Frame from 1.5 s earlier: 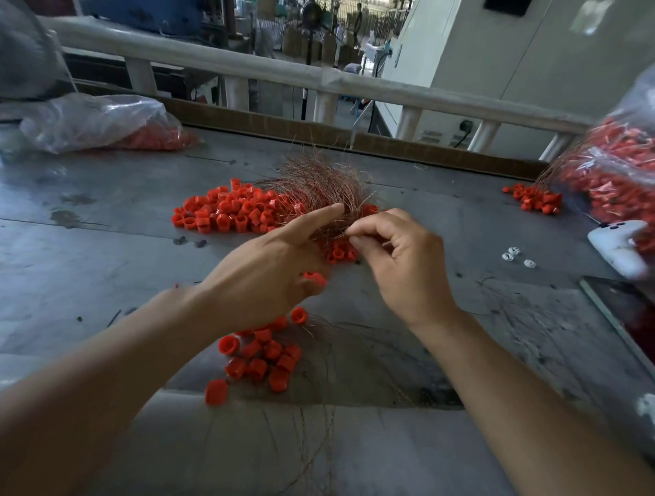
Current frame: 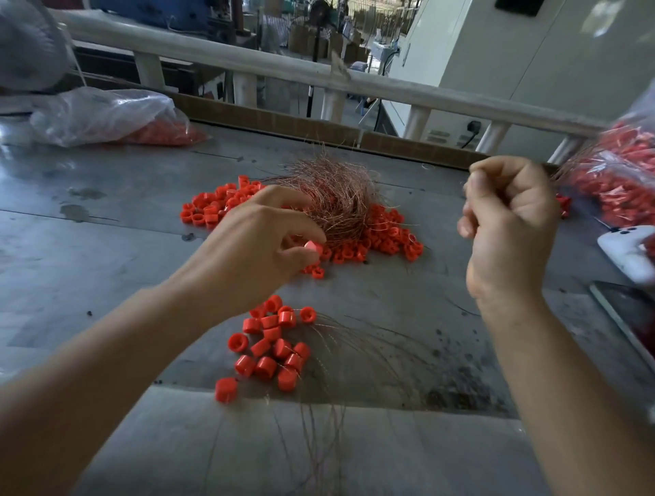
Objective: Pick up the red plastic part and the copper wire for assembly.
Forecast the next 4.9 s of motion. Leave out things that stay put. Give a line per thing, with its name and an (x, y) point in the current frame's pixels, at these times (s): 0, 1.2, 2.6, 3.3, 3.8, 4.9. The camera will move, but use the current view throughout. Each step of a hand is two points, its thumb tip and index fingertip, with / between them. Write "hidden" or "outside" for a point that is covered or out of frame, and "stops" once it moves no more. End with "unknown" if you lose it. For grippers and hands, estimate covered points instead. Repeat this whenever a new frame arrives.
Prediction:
red plastic cap: (313, 248) (318, 257) (328, 248) (322, 244) (313, 247) (313, 253)
thin copper wire: (463, 170) (338, 248) (341, 248) (338, 257) (341, 256) hidden
left hand: (317, 253)/(332, 244) (316, 283)/(333, 257) (334, 275)/(339, 242) (316, 263)/(337, 240) (305, 264)/(329, 244) (308, 269)/(332, 250)
right hand: (472, 172)/(477, 170) (342, 242)/(342, 251) (338, 248)/(340, 254) (332, 256)/(352, 237) (349, 248)/(361, 239) (374, 244)/(373, 222)

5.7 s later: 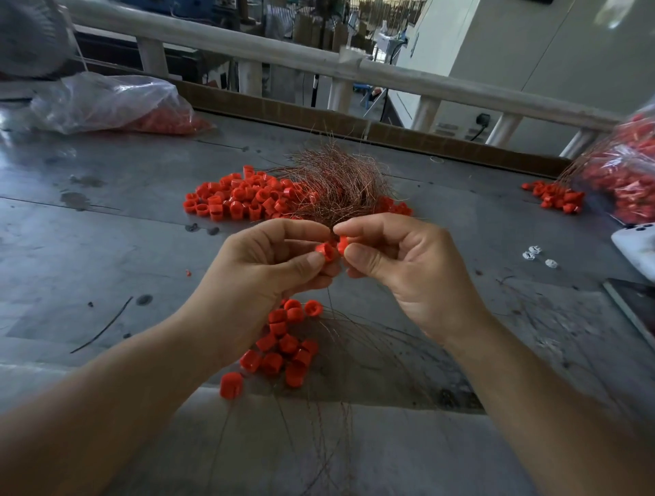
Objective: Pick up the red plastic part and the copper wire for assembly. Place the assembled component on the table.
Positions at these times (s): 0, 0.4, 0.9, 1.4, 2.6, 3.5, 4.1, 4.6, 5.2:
red plastic cap: (326, 252) (323, 256) (324, 261) (327, 259) (331, 278) (289, 252) (294, 310) (281, 294) (281, 294)
thin copper wire: (331, 302) (329, 306) (335, 310) (335, 312) (339, 337) (328, 271) (334, 307) (338, 326) (344, 350)
small red plastic insert: (344, 245) (332, 254) (331, 260) (333, 259) hidden hidden hidden hidden hidden
left hand: (322, 267)/(340, 239) (325, 269)/(333, 249) (326, 275)/(336, 255) (329, 273)/(338, 253) (351, 299)/(347, 233) (301, 259)/(314, 227) (293, 303)/(300, 290) (264, 244)/(273, 237) (227, 209)/(245, 194)
right hand: (339, 253)/(331, 228) (327, 261)/(321, 233) (325, 267)/(320, 236) (327, 265)/(322, 239) (316, 286)/(317, 282) (327, 277)/(333, 277) (329, 307)/(334, 307) (329, 292)/(344, 294) (331, 289)/(343, 295)

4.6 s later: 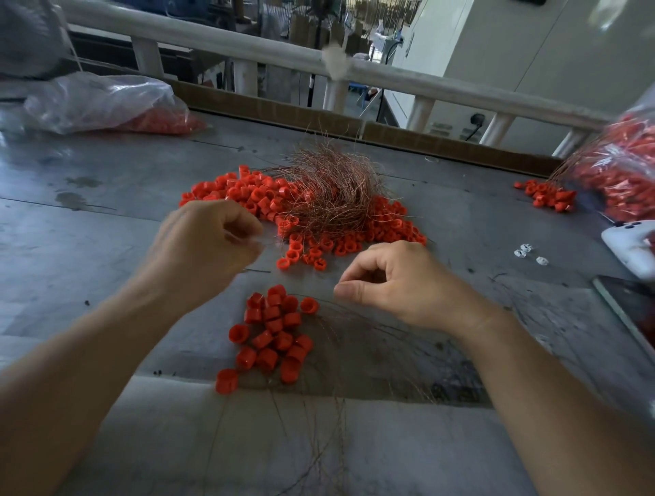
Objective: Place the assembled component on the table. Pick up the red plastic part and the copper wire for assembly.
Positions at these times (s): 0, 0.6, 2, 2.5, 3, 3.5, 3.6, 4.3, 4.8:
thin copper wire: (332, 322) (338, 346) hidden hidden hidden hidden hidden hidden hidden
red plastic cap: hidden hidden hidden (309, 247) (312, 243) (314, 239) (315, 238) (313, 241) (318, 236)
thin copper wire: hidden hidden hidden (341, 232) (324, 216) (333, 234) (338, 223) (336, 233) (333, 243)
left hand: (259, 242)/(268, 236) (222, 208)/(240, 193) (344, 275)/(338, 268) (343, 269)/(338, 241) (305, 213)/(325, 217) (329, 243)/(337, 233) (333, 260)/(332, 222) (333, 269)/(329, 229) (335, 265)/(337, 224)
right hand: (323, 289)/(338, 291) (325, 286)/(337, 292) (346, 231)/(344, 219) (348, 229)/(348, 225) (348, 227)/(336, 215) (345, 233)/(340, 230) (355, 221)/(348, 212) (339, 231)/(343, 233) (328, 247)/(333, 247)

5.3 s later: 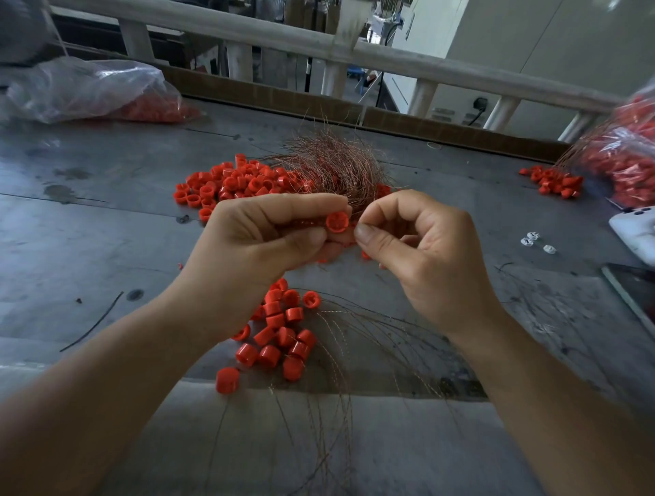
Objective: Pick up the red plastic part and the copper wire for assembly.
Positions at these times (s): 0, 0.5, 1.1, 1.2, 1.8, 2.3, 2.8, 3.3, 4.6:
red plastic cap: (337, 222) (336, 223) (334, 224) (335, 225) (336, 230) (322, 219) (322, 230) (323, 233) (328, 241)
thin copper wire: (353, 226) (353, 226) (354, 229) (355, 228) (353, 242) (357, 233) hidden hidden (365, 286)
small red plastic insert: hidden hidden hidden hidden hidden hidden hidden (364, 248) (352, 229)
left hand: (334, 241)/(348, 192) (341, 235)/(357, 208) (324, 246)/(348, 212) (326, 249)/(348, 215) (326, 248)/(352, 225) (312, 237)/(338, 216) (316, 245)/(330, 222) (317, 247)/(335, 224) (325, 254)/(347, 240)
right hand: (349, 228)/(352, 234) (350, 226)/(353, 232) (354, 226)/(353, 234) (356, 226)/(351, 232) (331, 246)/(333, 247) (364, 229)/(370, 236) (354, 243)/(345, 218) (352, 247)/(353, 230) (356, 241)/(341, 216)

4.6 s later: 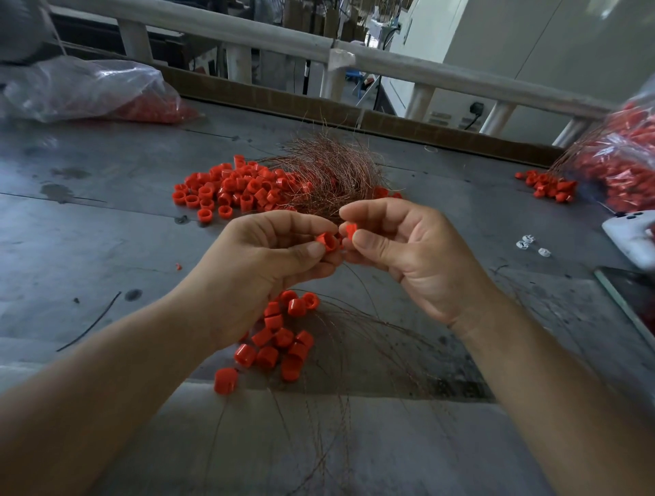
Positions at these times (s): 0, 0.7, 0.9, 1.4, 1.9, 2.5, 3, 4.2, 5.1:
red plastic cap: (327, 242) (327, 245) (325, 247) (328, 251) (331, 254) (327, 257) (329, 260) (337, 260) hidden
thin copper wire: (363, 287) (360, 293) (361, 296) (362, 299) (364, 303) (359, 305) hidden (366, 336) (330, 243)
small red plastic insert: (351, 231) (343, 235) (335, 243) (335, 250) (336, 253) (333, 256) (333, 260) hidden hidden
left hand: (324, 256)/(346, 241) (324, 258)/(349, 238) (324, 261)/(348, 241) (331, 264)/(348, 246) (332, 268)/(346, 245) (327, 270)/(349, 251) (326, 273)/(349, 257) (356, 277)/(354, 212) (305, 247)/(303, 233)
right hand: (355, 242)/(339, 218) (343, 247)/(335, 217) (326, 256)/(326, 229) (325, 261)/(322, 230) (329, 262)/(323, 235) (326, 264)/(325, 238) (323, 269)/(328, 248) (322, 261)/(318, 264) (335, 245)/(341, 255)

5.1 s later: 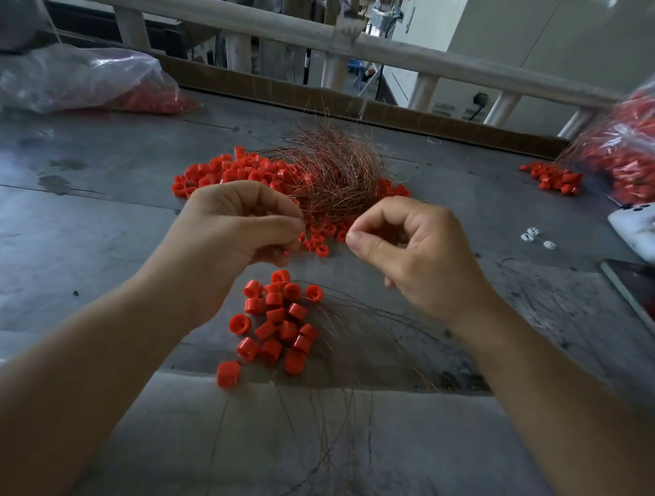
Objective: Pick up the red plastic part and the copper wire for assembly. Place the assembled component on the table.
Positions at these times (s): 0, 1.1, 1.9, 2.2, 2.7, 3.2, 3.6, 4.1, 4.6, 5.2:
thin copper wire: (333, 234) (344, 333) hidden hidden hidden hidden hidden hidden hidden hidden
red plastic cap: hidden (208, 211) hidden hidden (320, 257) (316, 211) (314, 207) (314, 216) (317, 229) (327, 220)
thin copper wire: hidden hidden hidden hidden (330, 215) (333, 222) (340, 223) (351, 210) (348, 215) (349, 217)
left hand: (307, 239)/(305, 224) (213, 211)/(213, 196) (298, 225)/(304, 212) (298, 230)/(306, 216) (337, 278)/(342, 256) (312, 226)/(332, 210) (305, 219)/(326, 209) (316, 245)/(329, 203) (330, 263)/(340, 223) (323, 251)/(349, 199)
right hand: (338, 236)/(344, 246) (322, 270)/(336, 278) (342, 240)/(338, 211) (338, 232)/(335, 200) (346, 217)/(334, 210) (325, 229)/(310, 209) (329, 234)/(326, 221) (372, 198)/(371, 210) (365, 206)/(365, 217) (353, 215)/(354, 229)

